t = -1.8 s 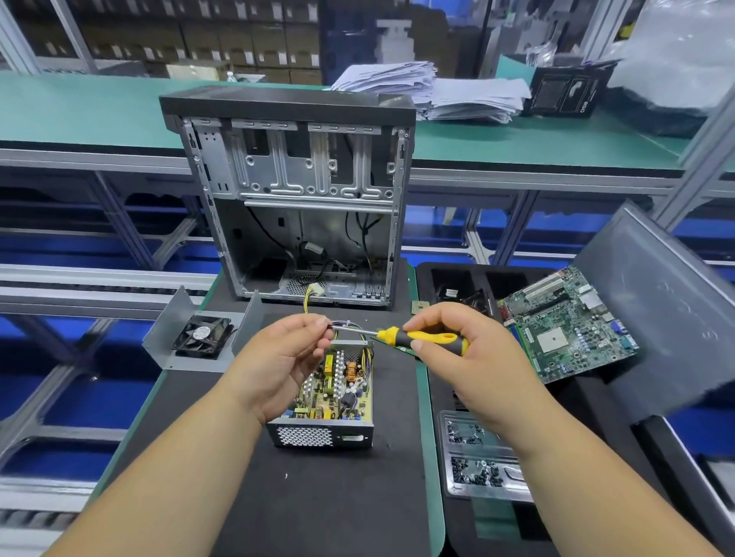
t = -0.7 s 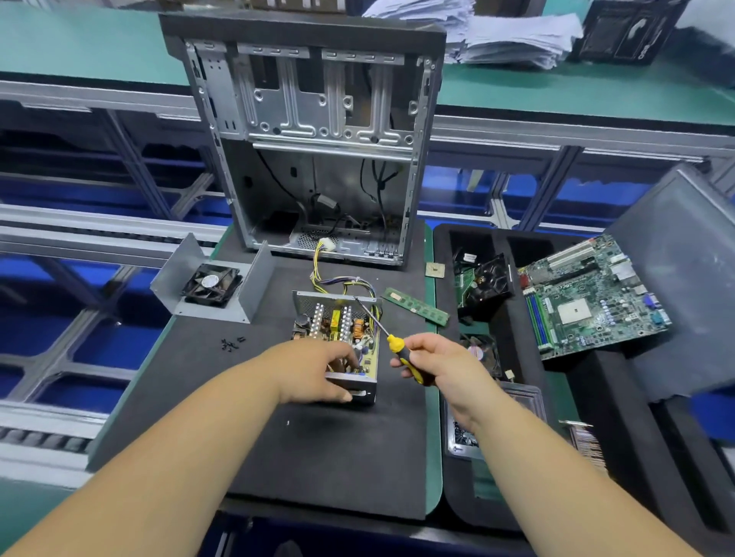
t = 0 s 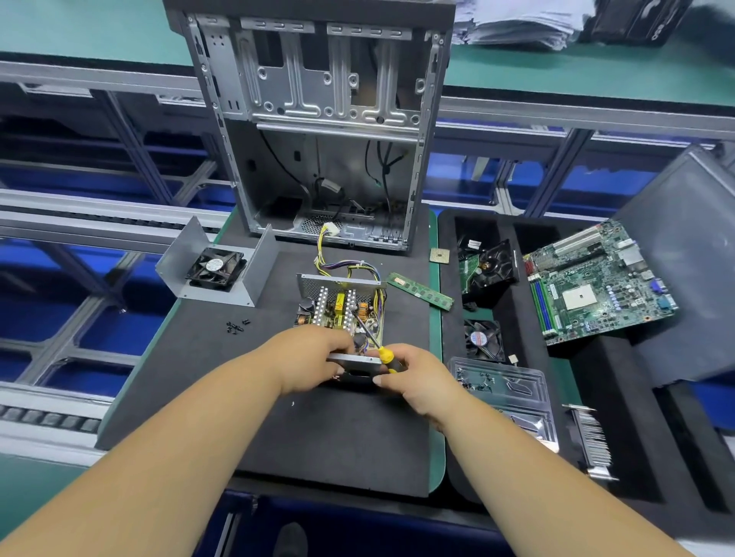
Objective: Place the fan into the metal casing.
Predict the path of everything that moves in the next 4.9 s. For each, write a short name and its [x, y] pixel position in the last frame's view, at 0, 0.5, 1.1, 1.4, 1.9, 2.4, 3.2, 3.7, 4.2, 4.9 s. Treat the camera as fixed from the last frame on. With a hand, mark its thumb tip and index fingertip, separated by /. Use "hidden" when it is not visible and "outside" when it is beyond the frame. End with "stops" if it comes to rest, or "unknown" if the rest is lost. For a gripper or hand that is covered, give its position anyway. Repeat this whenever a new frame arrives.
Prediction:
yellow and black screwdriver: [386, 355] [386, 332] [407, 295] [410, 286] [458, 234] [402, 243] [385, 246] [376, 240] stops
open metal power supply unit: [341, 325] [333, 337] [328, 309] [331, 302] stops
small black screw: [358, 320] [354, 279] [401, 233] [407, 224] [416, 188] [394, 216] [354, 269] stops
left hand: [340, 368]/[345, 361] [334, 342]/[337, 342] [343, 296]/[355, 297] [368, 284]/[360, 295] [368, 277]/[367, 289] stops
right hand: [375, 381]/[366, 354] [372, 359]/[367, 349] [379, 314]/[387, 309] [382, 304]/[389, 298] [463, 253]/[469, 241] [408, 238]/[414, 235] [386, 242]/[395, 228] [377, 219]/[386, 202] [369, 205]/[391, 192] [365, 194]/[386, 183]

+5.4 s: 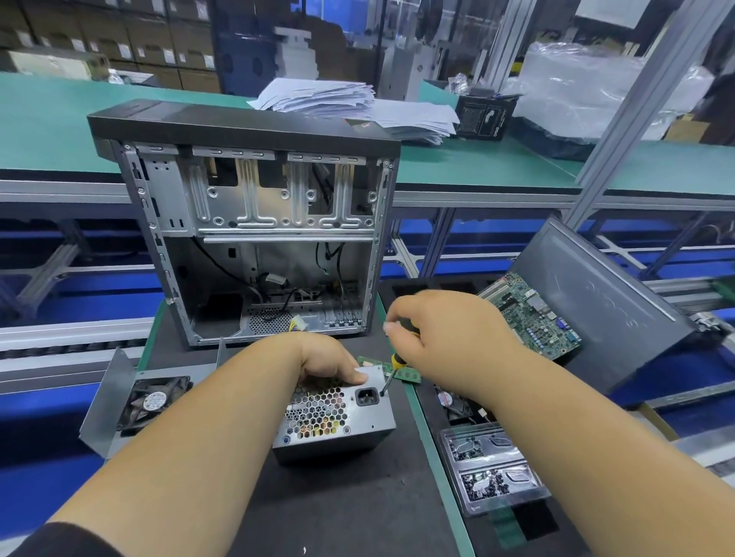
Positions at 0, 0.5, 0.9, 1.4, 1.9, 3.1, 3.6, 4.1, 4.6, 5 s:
right hand: [384, 319]/[388, 315] [391, 322]/[373, 285] [386, 323]/[387, 291] [392, 327]/[383, 302] [389, 321]/[384, 303] [391, 315]/[399, 318] [399, 327]/[385, 315] [396, 323]/[388, 307] [383, 334]/[399, 331] [380, 318]/[405, 319]

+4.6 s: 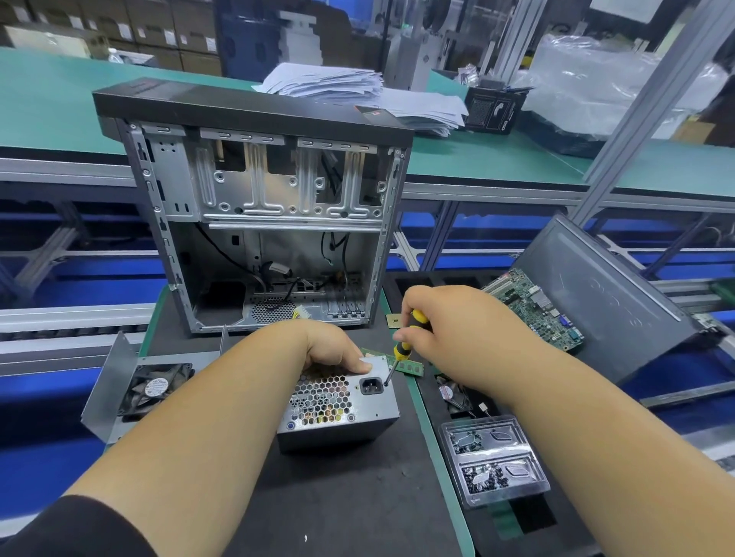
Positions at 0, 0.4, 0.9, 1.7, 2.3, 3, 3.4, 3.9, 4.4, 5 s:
yellow and black screwdriver: [403, 348] [402, 345] [412, 340] [320, 343] [312, 352] [372, 322] [454, 319] [525, 331] [529, 333] [422, 347]
small black screw: hidden hidden hidden hidden hidden hidden [351, 344] [414, 352] [442, 367] [380, 387]
left hand: [367, 369]/[361, 374] [366, 367]/[360, 372] [368, 369]/[349, 372] [170, 461]/[176, 459] [181, 466]/[197, 459] [215, 379]/[215, 378] [350, 359]/[343, 351] [415, 360]/[408, 347] [413, 368]/[418, 355] [337, 376]/[360, 358]
right hand: [393, 326]/[409, 323] [389, 310]/[414, 312] [428, 310]/[433, 322] [342, 315]/[338, 328] [333, 324]/[328, 335] [406, 296]/[391, 302] [490, 287]/[482, 299] [554, 301]/[556, 315] [552, 312]/[561, 313] [436, 332]/[441, 330]

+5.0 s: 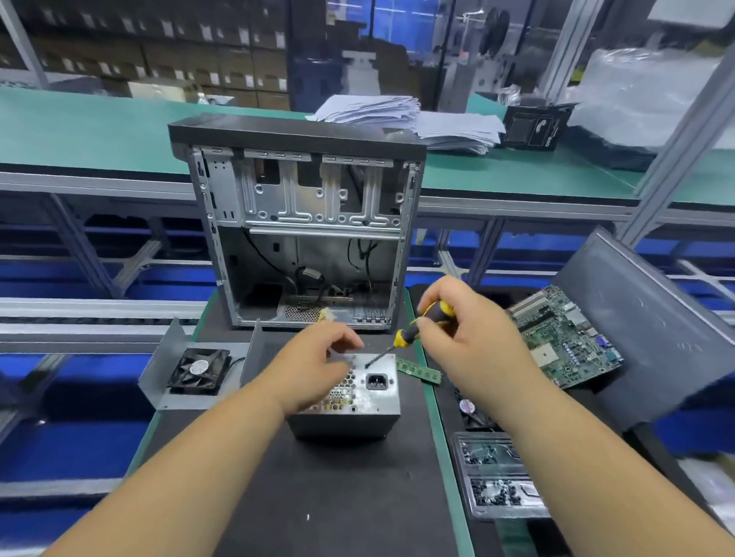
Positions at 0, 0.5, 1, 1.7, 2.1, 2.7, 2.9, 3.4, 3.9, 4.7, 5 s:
yellow and black screwdriver: [408, 334] [377, 346] [372, 345] [369, 344] [365, 348] [365, 345] [367, 347] [364, 345] stops
left hand: [342, 364]/[363, 349] [351, 385]/[361, 375] [364, 381]/[361, 376] stops
right hand: [423, 322]/[424, 319] [382, 335]/[384, 329] [358, 308]/[395, 324] [356, 308]/[381, 313] [351, 311]/[354, 297] [361, 318]/[354, 301] [355, 310]/[368, 309] [356, 319]/[352, 295] [357, 312]/[358, 296] [353, 318]/[358, 301] [358, 318]/[357, 306]

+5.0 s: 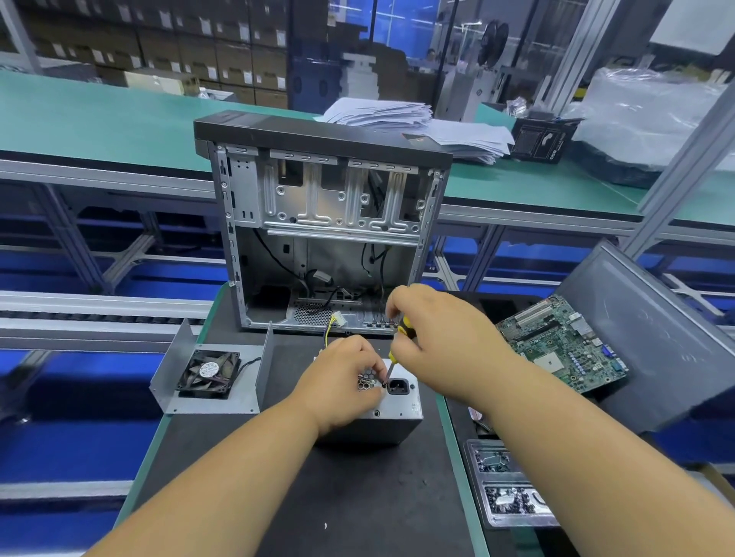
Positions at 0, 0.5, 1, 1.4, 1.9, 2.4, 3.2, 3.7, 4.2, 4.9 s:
yellow and black screwdriver: [395, 350] [399, 355] [397, 353] [397, 355] [397, 355] [402, 358] [395, 353] [410, 355] [484, 341] [457, 372]
open metal power supply unit: [366, 401] [367, 401] [366, 401] [366, 401] [367, 402] [368, 401] [369, 402] [369, 405] [367, 428] [372, 443]
small black screw: [412, 387] [412, 387] [412, 387] [412, 387] [412, 387] [412, 387] [412, 387] [412, 387] [427, 434] hidden
small black screw: [385, 386] [385, 386] [385, 386] [385, 386] [385, 387] [384, 387] [386, 388] [385, 393] [390, 433] hidden
left hand: [383, 389]/[384, 383] [382, 388]/[385, 383] [383, 390]/[384, 383] [383, 390]/[384, 384] [383, 390]/[385, 384] [383, 390]/[385, 383] [383, 389]/[385, 383] [384, 395]/[384, 354] [385, 424]/[377, 398] [384, 487]/[375, 480]
right hand: [392, 326]/[390, 313] [383, 321]/[397, 313] [394, 327]/[380, 301] [393, 330]/[382, 300] [388, 335]/[387, 314] [391, 322]/[404, 329] [390, 320]/[405, 325] [414, 322]/[422, 330] [518, 325]/[509, 331] [482, 381]/[477, 381]

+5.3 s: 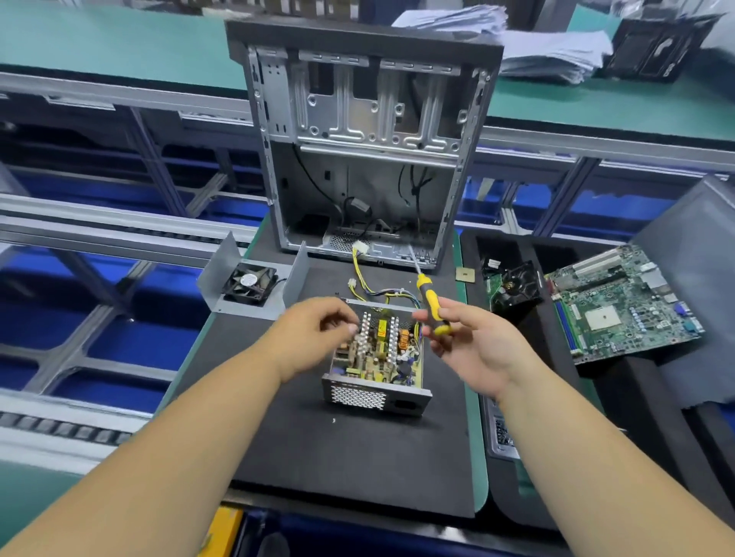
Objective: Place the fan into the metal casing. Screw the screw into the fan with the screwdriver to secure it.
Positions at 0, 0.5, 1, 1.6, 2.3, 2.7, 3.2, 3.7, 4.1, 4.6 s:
yellow and black screwdriver: [427, 291] [348, 273] [350, 267] [352, 239] [416, 242] [422, 289] [408, 350] [400, 356] [400, 361] [403, 312]
small black fan with white label: [249, 284] [249, 281] [262, 282] [232, 205] [341, 254] [361, 306] [366, 358] [360, 373] [359, 376] [353, 375]
left hand: [353, 328]/[357, 325] [258, 297]/[224, 273] [270, 295]/[237, 268] [249, 234]/[199, 180] [346, 293]/[316, 227] [355, 311]/[341, 262] [341, 350]/[346, 346] [343, 358]/[337, 360] [338, 364]/[328, 371] [251, 337]/[259, 331]
right hand: [436, 313]/[421, 299] [334, 297]/[331, 284] [340, 287]/[332, 277] [326, 262]/[318, 246] [380, 246]/[380, 250] [390, 306]/[396, 297] [387, 367]/[396, 359] [383, 367]/[402, 376] [387, 374]/[403, 377] [391, 321]/[389, 324]

